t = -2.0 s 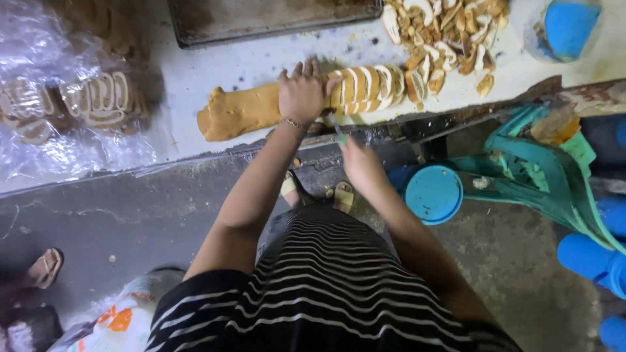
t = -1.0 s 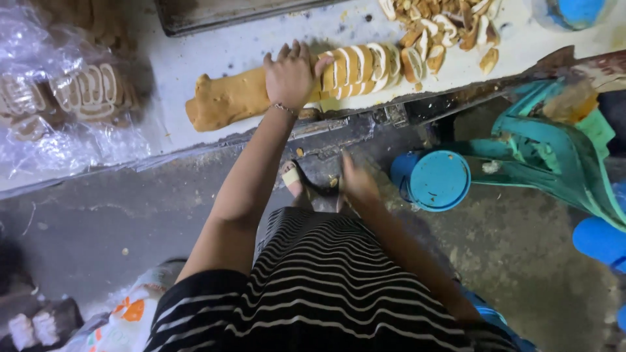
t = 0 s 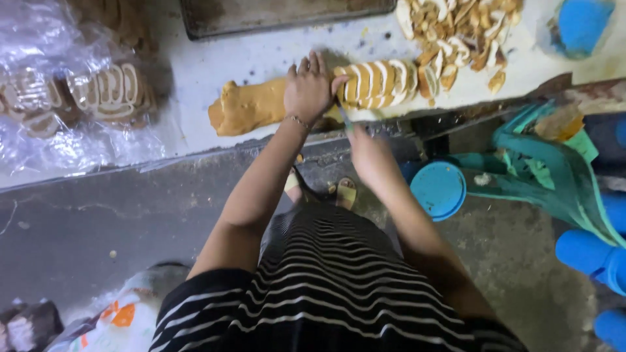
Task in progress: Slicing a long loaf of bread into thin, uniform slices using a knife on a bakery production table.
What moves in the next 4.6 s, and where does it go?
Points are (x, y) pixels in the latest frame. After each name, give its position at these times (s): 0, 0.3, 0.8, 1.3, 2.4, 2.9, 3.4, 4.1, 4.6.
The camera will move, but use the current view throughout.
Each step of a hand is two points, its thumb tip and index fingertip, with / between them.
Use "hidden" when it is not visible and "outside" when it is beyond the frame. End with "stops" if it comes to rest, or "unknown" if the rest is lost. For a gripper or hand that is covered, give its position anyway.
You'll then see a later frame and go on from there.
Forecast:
long bread knife with green handle: (342, 112) (347, 131) (333, 117) (337, 132) (335, 116) (327, 111) (334, 131) (359, 159) (309, 75)
left hand: (349, 79)/(320, 52) (350, 81)/(318, 56) (350, 78)/(318, 58) (350, 78)/(317, 60) (331, 73)/(309, 53) (341, 78)/(311, 54) (342, 76)/(312, 55) (320, 69)/(303, 47) (313, 75)/(298, 54)
right hand: (352, 138)/(352, 136) (361, 161)/(359, 156) (339, 144)/(340, 132) (343, 155)/(343, 147) (349, 150)/(347, 147) (335, 134)/(336, 123) (343, 160)/(343, 149) (380, 215)/(377, 201) (322, 111)/(325, 107)

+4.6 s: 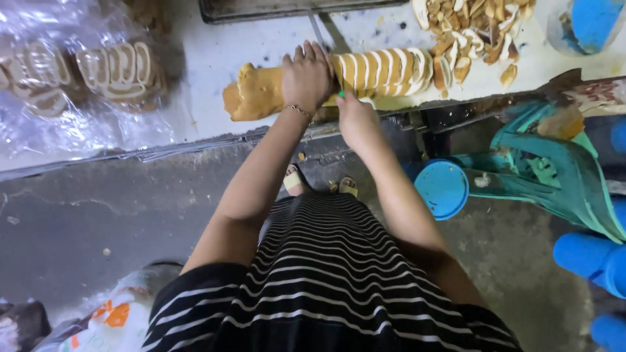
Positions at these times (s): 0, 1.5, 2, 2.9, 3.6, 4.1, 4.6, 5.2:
long bread knife with green handle: (328, 61) (337, 130) (357, 156) (327, 96) (338, 138) (352, 173) (315, 77) (331, 126)
left hand: (329, 63)/(314, 42) (349, 67)/(317, 49) (329, 55)/(313, 48) (335, 65)/(307, 46) (340, 69)/(307, 53) (337, 68)/(313, 41) (312, 60)/(296, 64) (321, 67)/(297, 52)
right hand: (340, 97)/(341, 95) (345, 162)/(348, 153) (384, 212)/(382, 200) (335, 126)/(336, 119) (352, 177)/(352, 173) (370, 215)/(370, 207) (329, 126)/(332, 112) (344, 166)/(345, 157)

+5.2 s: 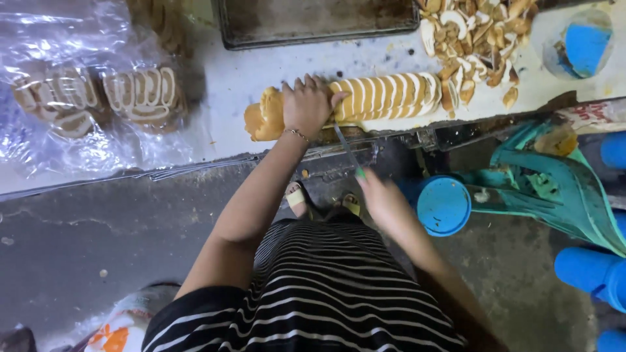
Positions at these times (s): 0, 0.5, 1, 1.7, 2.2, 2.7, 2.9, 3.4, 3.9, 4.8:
long bread knife with green handle: (347, 148) (344, 158) (354, 191) (319, 95) (338, 148) (337, 159) (318, 117) (354, 143) (312, 95) (324, 146)
left hand: (337, 93)/(314, 79) (340, 95)/(315, 84) (346, 90)/(316, 69) (313, 87)/(305, 91) (311, 95)/(304, 85) (340, 94)/(304, 101) (340, 95)/(304, 113) (312, 90)/(296, 86) (310, 92)/(296, 85) (330, 93)/(294, 86)
right hand: (361, 186)/(361, 177) (357, 195)/(359, 186) (373, 227)/(371, 222) (330, 135)/(332, 136) (354, 183)/(353, 176) (353, 195)/(353, 186) (332, 137)/(323, 166) (373, 207)/(370, 207) (330, 140)/(321, 131) (332, 174)/(335, 177)

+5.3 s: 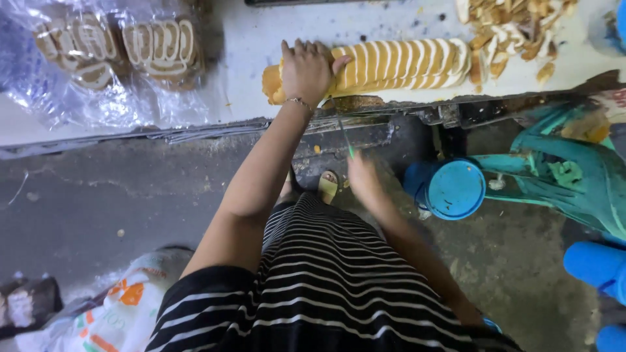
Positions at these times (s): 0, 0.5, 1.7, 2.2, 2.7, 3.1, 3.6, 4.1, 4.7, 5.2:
long bread knife with green handle: (342, 129) (343, 108) (333, 115) (336, 140) (332, 106) (328, 109) (331, 133) (326, 127) (348, 144) (299, 59)
left hand: (351, 58)/(313, 55) (325, 53)/(312, 47) (339, 57)/(307, 45) (338, 60)/(304, 46) (311, 53)/(306, 51) (313, 53)/(301, 36) (328, 58)/(302, 40) (326, 56)/(302, 45) (309, 50)/(297, 34) (301, 53)/(290, 35)
right hand: (348, 161)/(350, 161) (354, 165)/(359, 177) (336, 139)/(340, 149) (340, 164)/(341, 165) (341, 162)/(350, 174) (337, 151)/(338, 164) (339, 172)/(344, 182) (329, 153)/(332, 162) (361, 198)/(359, 209) (304, 98)/(309, 107)

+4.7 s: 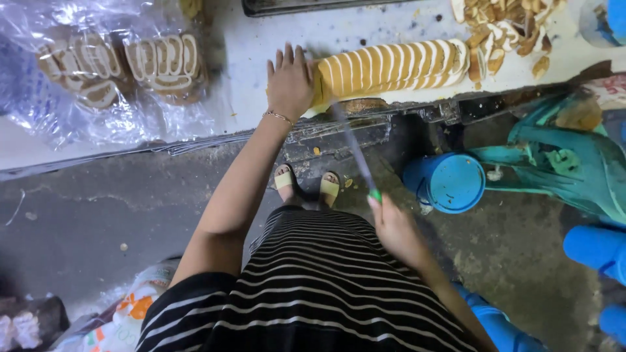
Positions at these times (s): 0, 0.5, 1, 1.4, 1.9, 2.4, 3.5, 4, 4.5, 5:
long bread knife with green handle: (356, 151) (304, 71) (311, 97) (304, 90) (316, 129) (319, 113) (309, 117) (301, 106) (299, 112) (319, 122)
left hand: (313, 62)/(299, 47) (305, 65)/(292, 48) (317, 64)/(296, 47) (315, 63)/(294, 46) (311, 61)/(292, 46) (296, 70)/(290, 53) (296, 70)/(289, 50) (293, 69)/(287, 52) (291, 70)/(283, 52) (287, 78)/(283, 58)
right hand: (372, 204)/(370, 214) (311, 109)/(315, 117) (316, 125)/(321, 138) (312, 128)/(315, 138) (326, 149)/(323, 152) (332, 168)/(338, 179) (311, 138)/(315, 156) (305, 132)/(307, 141) (312, 141)/(309, 150) (337, 184)/(339, 189)

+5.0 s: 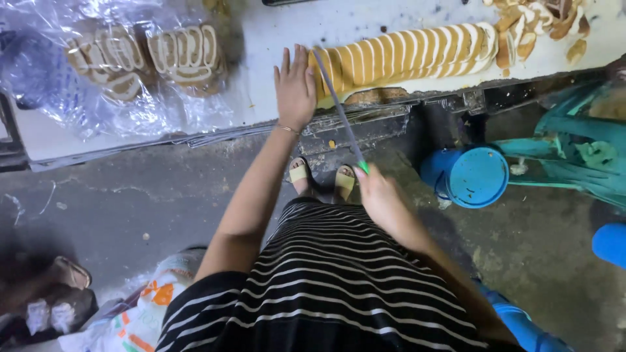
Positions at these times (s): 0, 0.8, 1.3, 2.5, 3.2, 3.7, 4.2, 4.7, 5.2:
long bread knife with green handle: (340, 112) (324, 109) (325, 112) (335, 145) (317, 113) (421, 106) (464, 127) (323, 112) (303, 96)
golden crusty end piece of bread: hidden hidden hidden hidden (287, 78) (291, 56) hidden hidden hidden
left hand: (310, 68)/(305, 47) (307, 69)/(295, 43) (308, 68)/(299, 45) (299, 60)/(296, 42) (260, 64)/(276, 46) (299, 55)/(290, 39) unknown
right hand: (358, 176)/(359, 180) (332, 164)/(337, 174) (326, 138)/(325, 142) (348, 185)/(343, 183) (333, 167)/(344, 165) (428, 175)/(426, 185) (462, 193)/(457, 202) (345, 168)/(348, 163) (312, 144)/(322, 142)

